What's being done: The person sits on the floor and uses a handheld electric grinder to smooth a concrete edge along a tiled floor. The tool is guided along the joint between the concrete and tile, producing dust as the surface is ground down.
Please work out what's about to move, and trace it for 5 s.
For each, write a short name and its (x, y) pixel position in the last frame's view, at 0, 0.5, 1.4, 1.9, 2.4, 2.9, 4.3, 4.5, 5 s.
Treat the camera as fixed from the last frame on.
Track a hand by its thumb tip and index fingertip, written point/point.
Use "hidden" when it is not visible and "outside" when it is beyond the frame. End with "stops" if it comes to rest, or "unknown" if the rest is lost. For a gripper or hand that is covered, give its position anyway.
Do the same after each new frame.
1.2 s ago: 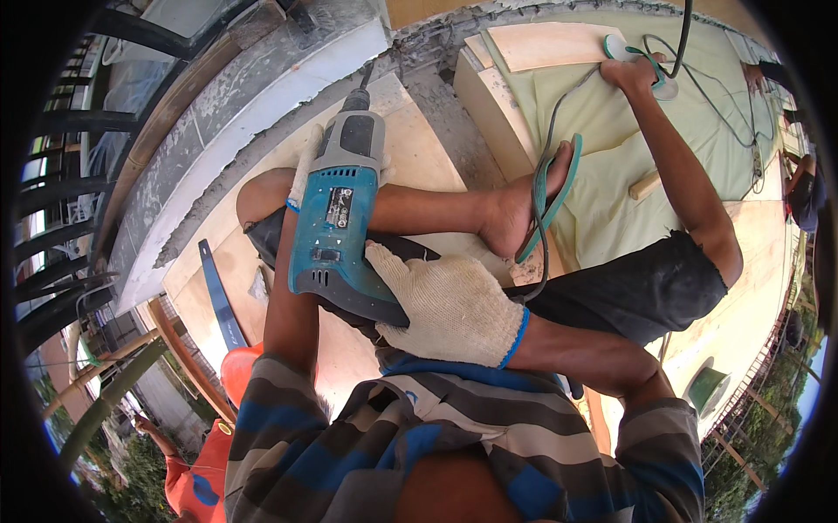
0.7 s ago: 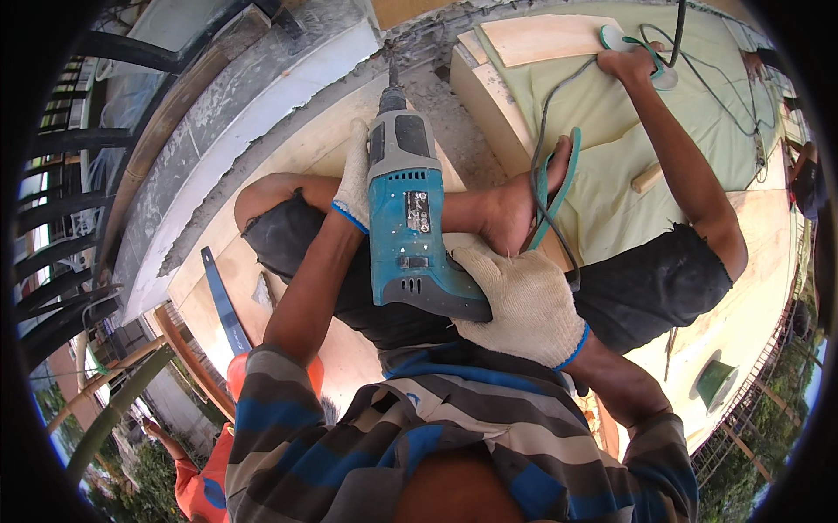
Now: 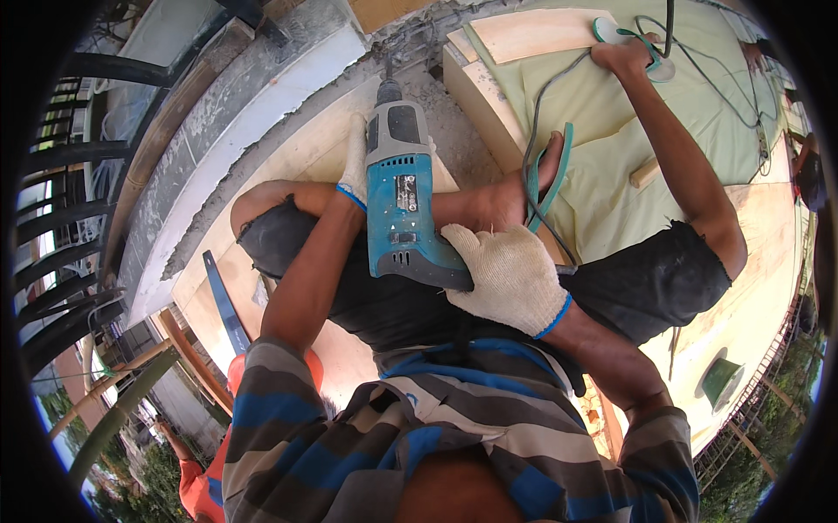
teal and gray corded power drill: (401, 194) (434, 189) (437, 192) (430, 204) (494, 206) (481, 189) (492, 192) (486, 191) (452, 201)
left hand: (349, 112)/(411, 117) (374, 122)/(438, 124) (386, 130)/(436, 124) (380, 133)/(428, 131) (407, 138)/(471, 140) (394, 131)/(449, 123) (408, 128)/(461, 122) (404, 128)/(456, 125) (379, 135)/(443, 133)
right hand: (456, 284)/(457, 233) (506, 269)/(492, 213) (533, 285)/(511, 223) (513, 287)/(490, 228) (581, 276)/(562, 220) (555, 247)/(546, 206) (560, 246)/(550, 208) (550, 242)/(543, 206) (527, 276)/(513, 227)

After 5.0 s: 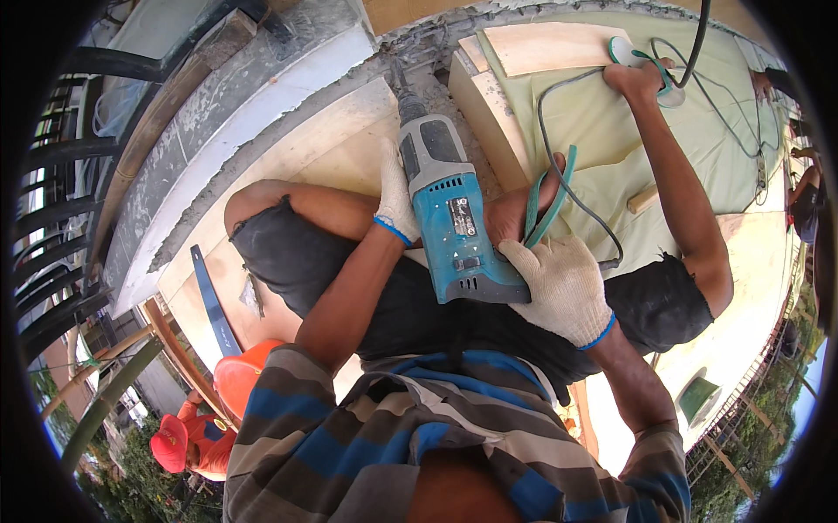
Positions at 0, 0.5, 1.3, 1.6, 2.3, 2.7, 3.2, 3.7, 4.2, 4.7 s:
teal and gray corded power drill: (449, 216) (449, 210) (450, 208) (450, 219) (415, 182) (400, 186) (404, 191) (436, 183) (508, 104) (463, 160)
left hand: (379, 140)/(444, 142) (384, 136)/(447, 139) (379, 142)/(443, 142) (376, 146)/(444, 143) (375, 140)/(418, 133) (356, 142)/(411, 134) (354, 135)/(415, 128) (357, 122)/(442, 113) (395, 56)/(467, 52) (389, 101)/(454, 101)
right hand: (518, 296)/(509, 249) (510, 299)/(503, 248) (520, 290)/(509, 239) (522, 300)/(508, 250) (489, 284)/(485, 219) (479, 266)/(480, 232) (476, 258)/(480, 232) (523, 268)/(512, 215) (591, 166)/(587, 124) (556, 230)/(544, 182)

